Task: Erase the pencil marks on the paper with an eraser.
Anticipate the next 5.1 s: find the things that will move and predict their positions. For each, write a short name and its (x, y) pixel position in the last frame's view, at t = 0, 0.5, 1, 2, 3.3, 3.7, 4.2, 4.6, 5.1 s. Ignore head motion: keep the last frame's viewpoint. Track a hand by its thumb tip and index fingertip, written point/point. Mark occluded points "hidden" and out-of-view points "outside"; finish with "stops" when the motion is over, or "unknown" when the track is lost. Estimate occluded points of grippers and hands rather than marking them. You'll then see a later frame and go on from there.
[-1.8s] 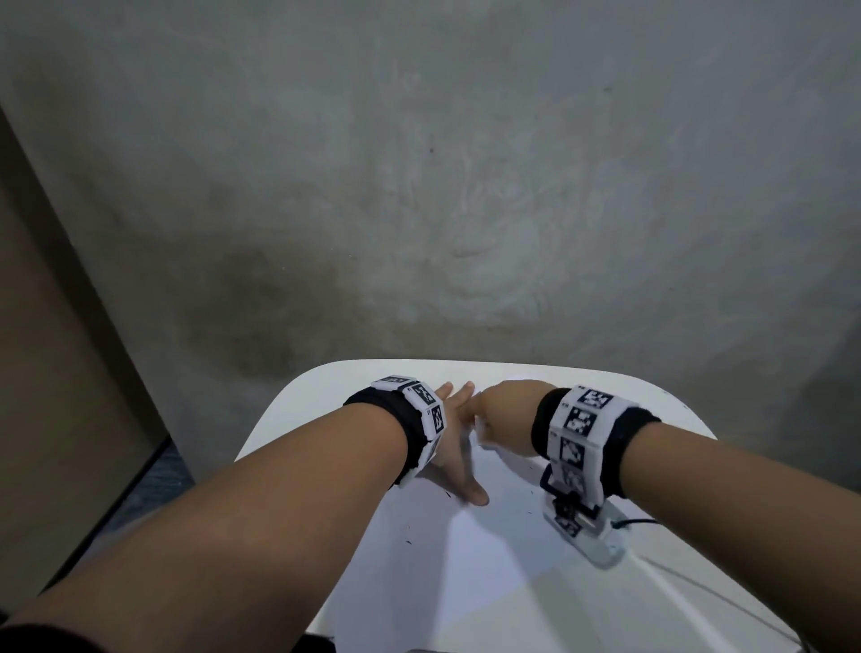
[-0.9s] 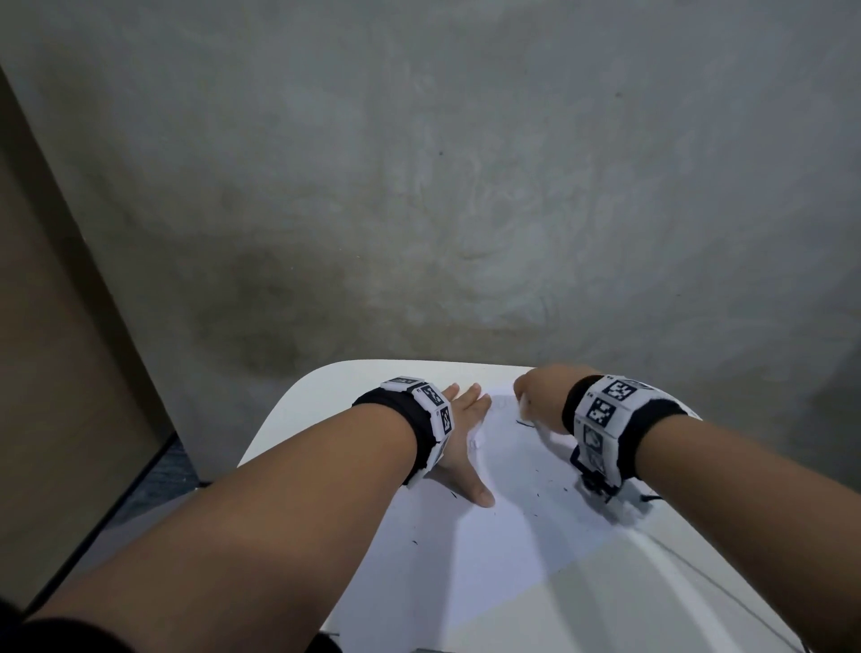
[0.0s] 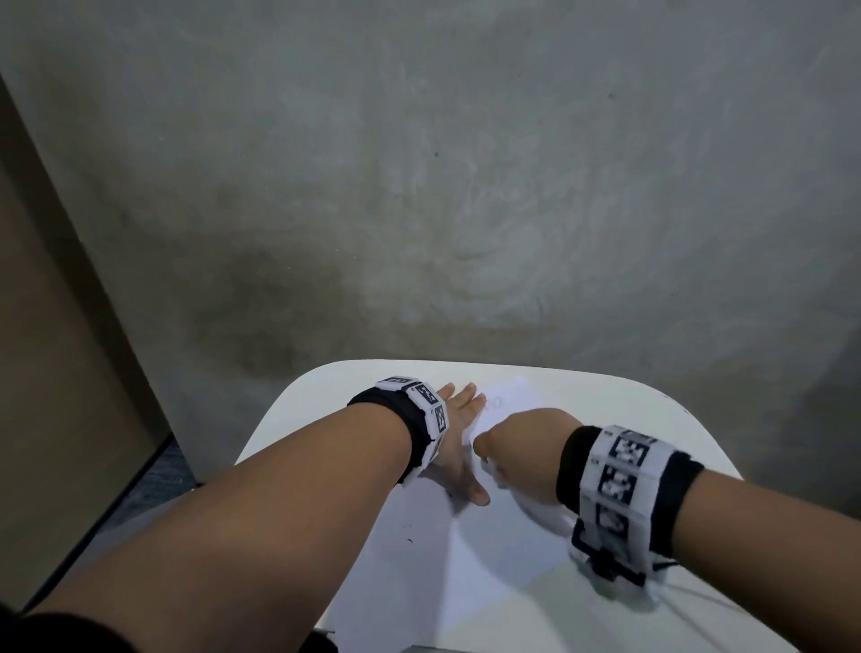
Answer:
small white eraser: (490, 469) (549, 423) hidden hidden hidden hidden hidden (497, 431) (491, 433)
white sheet of paper: (455, 518) (459, 514) (454, 509) (453, 509) (453, 509) (453, 509) (453, 509) (459, 499) (477, 497)
left hand: (479, 500)/(482, 391) (522, 488)/(493, 394) (451, 500)/(446, 399) (449, 515)/(455, 404) (451, 513)/(454, 411) (450, 514)/(454, 405) (449, 515)/(457, 407) (419, 526)/(431, 411) (441, 526)/(443, 410)
right hand: (508, 459)/(499, 455) (560, 410)/(563, 411) (533, 413)/(542, 406) (478, 428)/(479, 419) (460, 428)/(458, 424) (467, 436)/(469, 426) (449, 462)/(449, 445) (503, 430)/(508, 424) (495, 428)/(497, 425)

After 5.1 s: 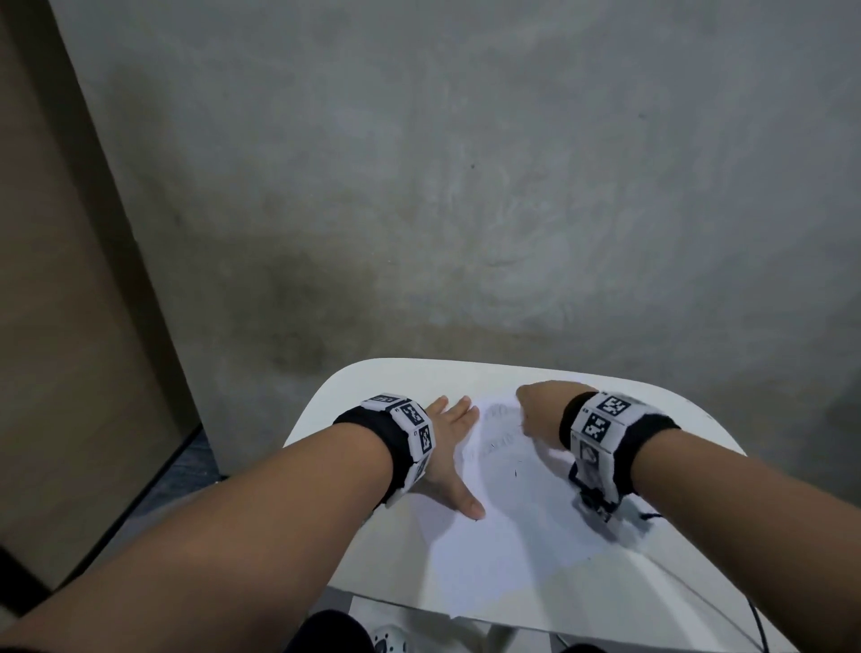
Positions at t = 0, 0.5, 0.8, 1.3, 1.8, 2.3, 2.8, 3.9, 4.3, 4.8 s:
small white eraser: (521, 430) (516, 432) (515, 430) (513, 427) (508, 427) (498, 431) (487, 445) (488, 477) (554, 428) (561, 425)
left hand: (474, 514)/(474, 407) (477, 514)/(475, 406) (476, 515)/(474, 406) (479, 515)/(475, 405) (479, 516)/(475, 405) (479, 515)/(476, 406) (480, 516)/(478, 402) (480, 513)/(475, 405) (484, 511)/(477, 405) (533, 509)/(507, 418)
right hand: (525, 425)/(527, 422) (515, 425)/(523, 423) (514, 422)/(518, 415) (514, 426)/(518, 422) (506, 424)/(510, 417) (497, 426)/(501, 418) (494, 435)/(494, 422) (496, 461)/(496, 445) (552, 429)/(575, 450) (551, 419)/(573, 453)

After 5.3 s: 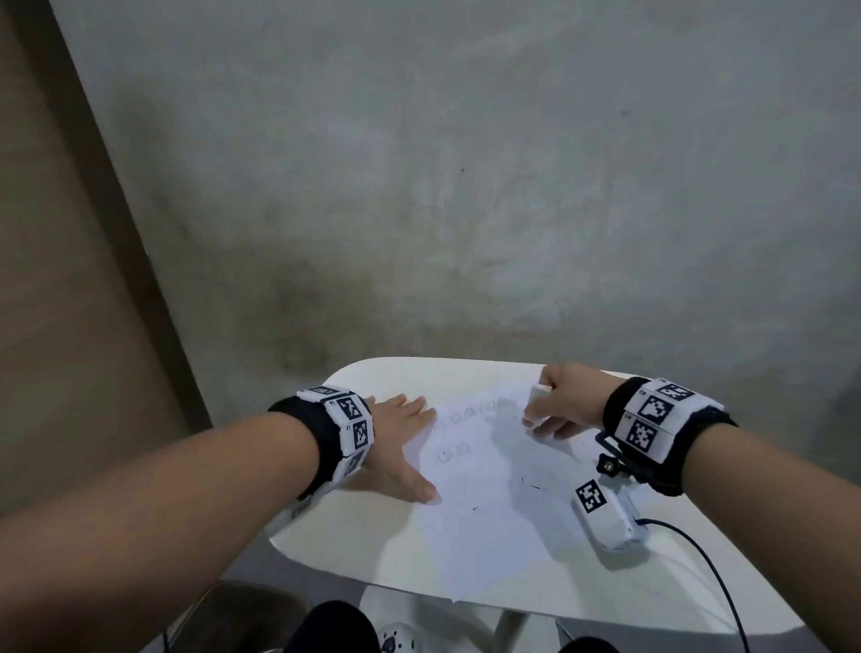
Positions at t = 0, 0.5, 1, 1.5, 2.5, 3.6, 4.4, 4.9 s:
small white eraser: (535, 404) (489, 403) (473, 431) hidden hidden (444, 463) (436, 463) (440, 450)
white sheet of paper: (500, 479) (500, 479) (500, 479) (500, 479) (500, 479) (514, 478) (519, 479) (521, 478)
left hand: (436, 494)/(432, 403) (450, 508)/(452, 402) (451, 508)/(453, 399) (449, 508)/(455, 399) (449, 507)/(453, 399) (419, 504)/(434, 403) (422, 508)/(439, 407) (422, 508)/(437, 411)
right hand: (531, 418)/(537, 403) (480, 416)/(495, 401) (467, 420)/(473, 409) (465, 441)/(470, 435) (471, 452)/(478, 451) (449, 450)/(456, 440) (439, 451)/(441, 439) (427, 453)/(426, 444)

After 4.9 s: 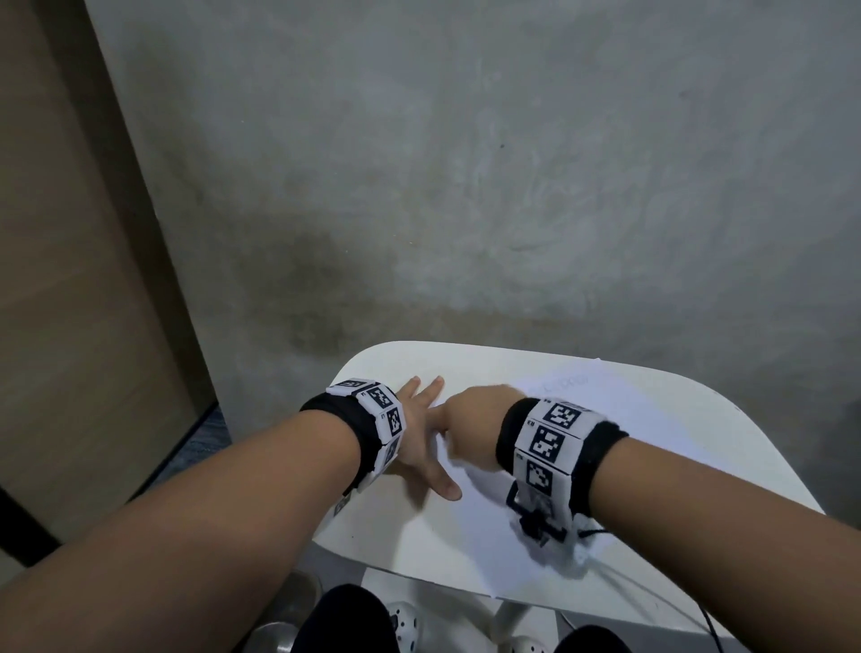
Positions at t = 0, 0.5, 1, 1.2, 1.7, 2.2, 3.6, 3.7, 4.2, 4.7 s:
small white eraser: (470, 439) (477, 426) (489, 408) (468, 409) (493, 398) (455, 411) (501, 395) (507, 394) (536, 388) hidden
left hand: (451, 498)/(464, 399) (451, 497)/(464, 394) (451, 497)/(460, 394) (452, 496)/(461, 399) (452, 496)/(446, 388) (455, 494)/(450, 391) (480, 481)/(468, 384) stops
right hand: (457, 442)/(454, 432) (477, 419)/(475, 425) (490, 398)/(495, 399) (476, 405)/(484, 407) (501, 390)/(506, 394) (458, 413)/(465, 402) (499, 393)/(502, 385) (487, 402)/(486, 394) (533, 388)/(542, 382) (511, 395)/(518, 389)

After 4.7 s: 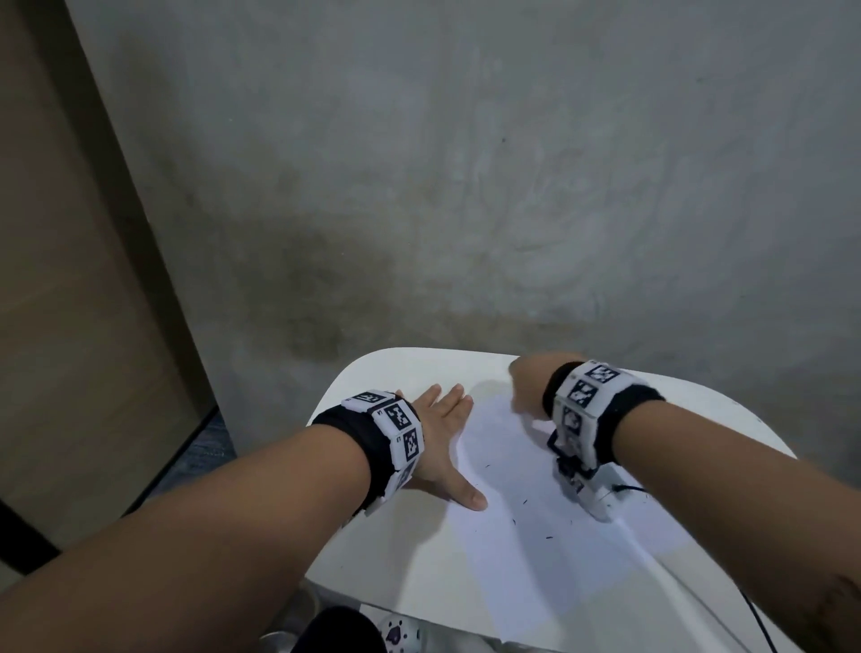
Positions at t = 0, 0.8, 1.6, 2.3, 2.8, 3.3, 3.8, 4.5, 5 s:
small white eraser: hidden hidden (541, 377) (603, 419) (601, 420) (536, 384) (523, 400) (534, 395) (511, 397)
white sheet of paper: (556, 495) (556, 495) (556, 495) (541, 505) stops
left hand: (479, 505)/(469, 396) (479, 505)/(471, 396) (477, 508)/(469, 396) (576, 534)/(550, 429) (589, 533)/(575, 439) (527, 477)/(511, 380) (517, 484)/(507, 387) (510, 491)/(493, 387) (509, 495)/(488, 389)
right hand: (514, 407)/(522, 400) (490, 430)/(502, 425) (533, 388)/(556, 404) (593, 424)/(616, 440) (592, 423)/(612, 433) (529, 390)/(525, 388) (521, 402)/(527, 397) (534, 391)/(546, 388) (507, 400)/(520, 395)

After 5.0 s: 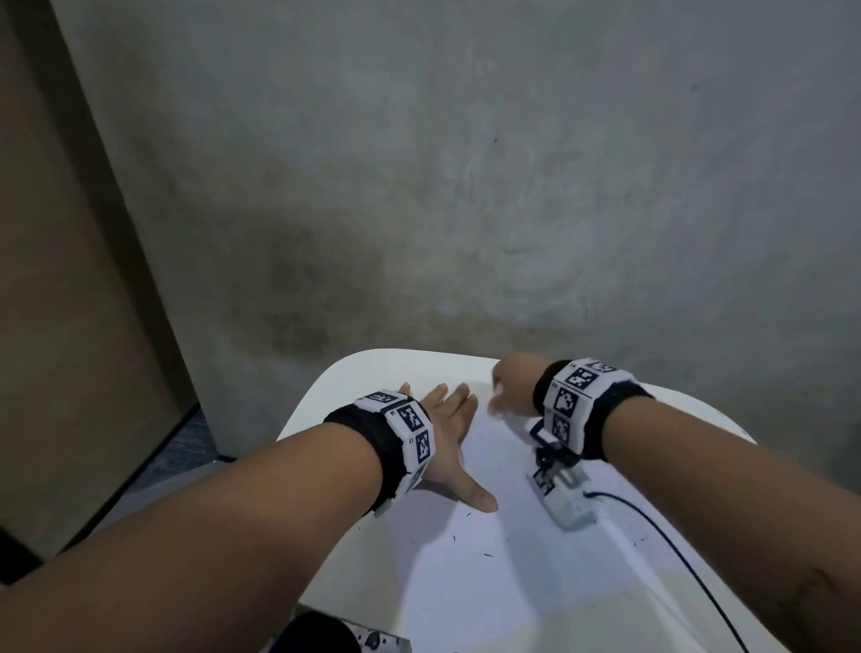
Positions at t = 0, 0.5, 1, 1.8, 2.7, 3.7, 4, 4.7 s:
small white eraser: (496, 403) (518, 404) (503, 423) hidden (572, 396) (584, 373) (587, 366) (570, 404)
left hand: (491, 504)/(474, 394) (490, 504)/(473, 393) (488, 504)/(473, 393) (489, 503)/(473, 392) (490, 503)/(473, 393) (489, 503)/(475, 394) (488, 505)/(476, 394) (510, 516)/(504, 396)
right hand: (493, 406)/(506, 401) (514, 412)/(519, 403) (508, 420)/(516, 413) (552, 401)/(560, 397) (570, 398)/(583, 395) (522, 399)/(532, 393) (582, 371)/(588, 372) (567, 401)/(573, 393)

